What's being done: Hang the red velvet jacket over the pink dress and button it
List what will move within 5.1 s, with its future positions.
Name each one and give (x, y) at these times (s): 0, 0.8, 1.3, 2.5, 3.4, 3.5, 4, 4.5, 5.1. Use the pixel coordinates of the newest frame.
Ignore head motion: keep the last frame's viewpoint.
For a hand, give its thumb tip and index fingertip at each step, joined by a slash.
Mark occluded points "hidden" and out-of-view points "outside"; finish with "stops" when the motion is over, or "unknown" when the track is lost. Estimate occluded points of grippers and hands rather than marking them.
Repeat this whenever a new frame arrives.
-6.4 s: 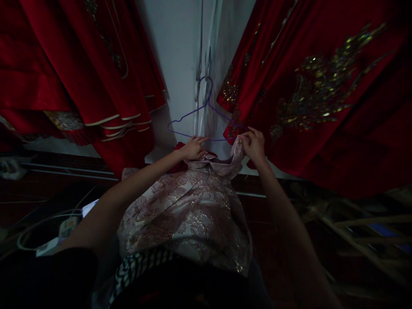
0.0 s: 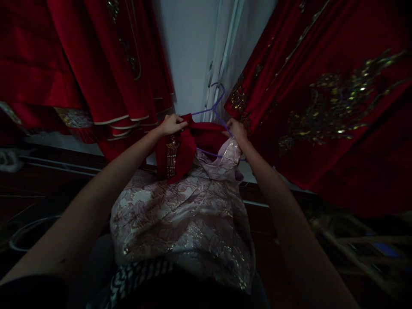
red velvet jacket: (188, 144) (201, 148) (203, 149) (214, 149) (213, 152) (212, 152) (213, 149) (213, 148) (215, 151)
purple hanger: (212, 120) (220, 106) stops
left hand: (187, 124)/(182, 131) (192, 136)/(190, 139) (193, 139)/(192, 138) (214, 153)/(213, 152) (207, 152)/(206, 150) (208, 152)/(208, 151) (212, 153)/(212, 151) (212, 153)/(212, 152) (216, 154)/(216, 154)

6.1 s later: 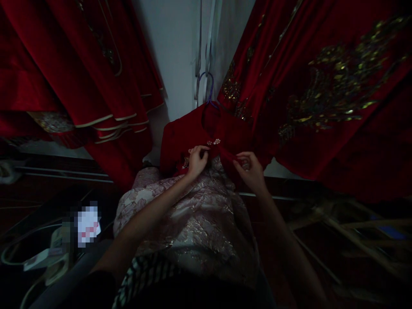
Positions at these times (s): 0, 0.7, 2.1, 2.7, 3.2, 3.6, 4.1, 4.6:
red velvet jacket: (206, 140) (205, 140) (206, 142) (205, 144) (202, 146) stops
left hand: (206, 153)/(209, 149) (189, 154)/(188, 152) (187, 161)/(188, 158) (190, 178)/(190, 172) (181, 161)/(177, 160) (200, 181)/(194, 176) (198, 178)/(196, 177) (194, 179)/(194, 176)
right hand: (234, 162)/(237, 157) (192, 158)/(198, 153) (203, 158)/(200, 156) (204, 179)/(206, 174) (217, 172)/(218, 168) (202, 177)/(205, 174) (202, 177)/(201, 172) (205, 178)/(205, 175)

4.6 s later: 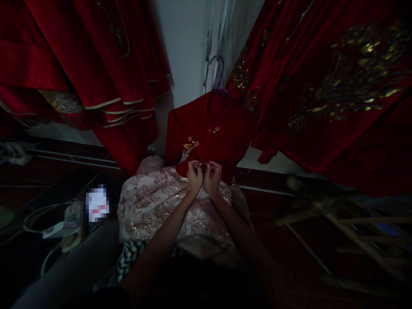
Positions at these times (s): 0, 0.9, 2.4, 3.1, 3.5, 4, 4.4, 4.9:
right hand: (210, 166)/(209, 163) (207, 170)/(206, 166) (207, 163)/(206, 158) (207, 164)/(205, 160) (209, 162)/(207, 160) (223, 154)/(219, 153) (210, 163)/(209, 158) (208, 162)/(208, 161)

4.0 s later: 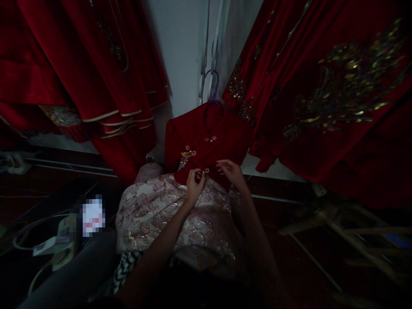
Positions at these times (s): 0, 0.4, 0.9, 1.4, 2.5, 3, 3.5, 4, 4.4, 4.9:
red velvet jacket: (207, 142) (207, 142) (207, 142) (207, 144) (208, 144) (210, 146) (209, 148) (206, 147) (202, 128) (194, 133)
left hand: (204, 174)/(202, 171) (204, 173)/(202, 172) (203, 173)/(201, 172) (191, 152)/(193, 155) (207, 150)/(205, 149) (215, 143)/(213, 139) (212, 140)/(214, 138) (202, 139)/(203, 122) (171, 129)/(170, 118) (169, 120)/(163, 126)
right hand: (220, 163)/(217, 162) (207, 172)/(207, 167) (206, 172)/(206, 170) (216, 175)/(213, 173) (221, 181)/(219, 180) (222, 184)/(221, 182) (223, 177)/(220, 174) (212, 134)/(211, 128) (226, 131)/(236, 120) (242, 134)/(244, 129)

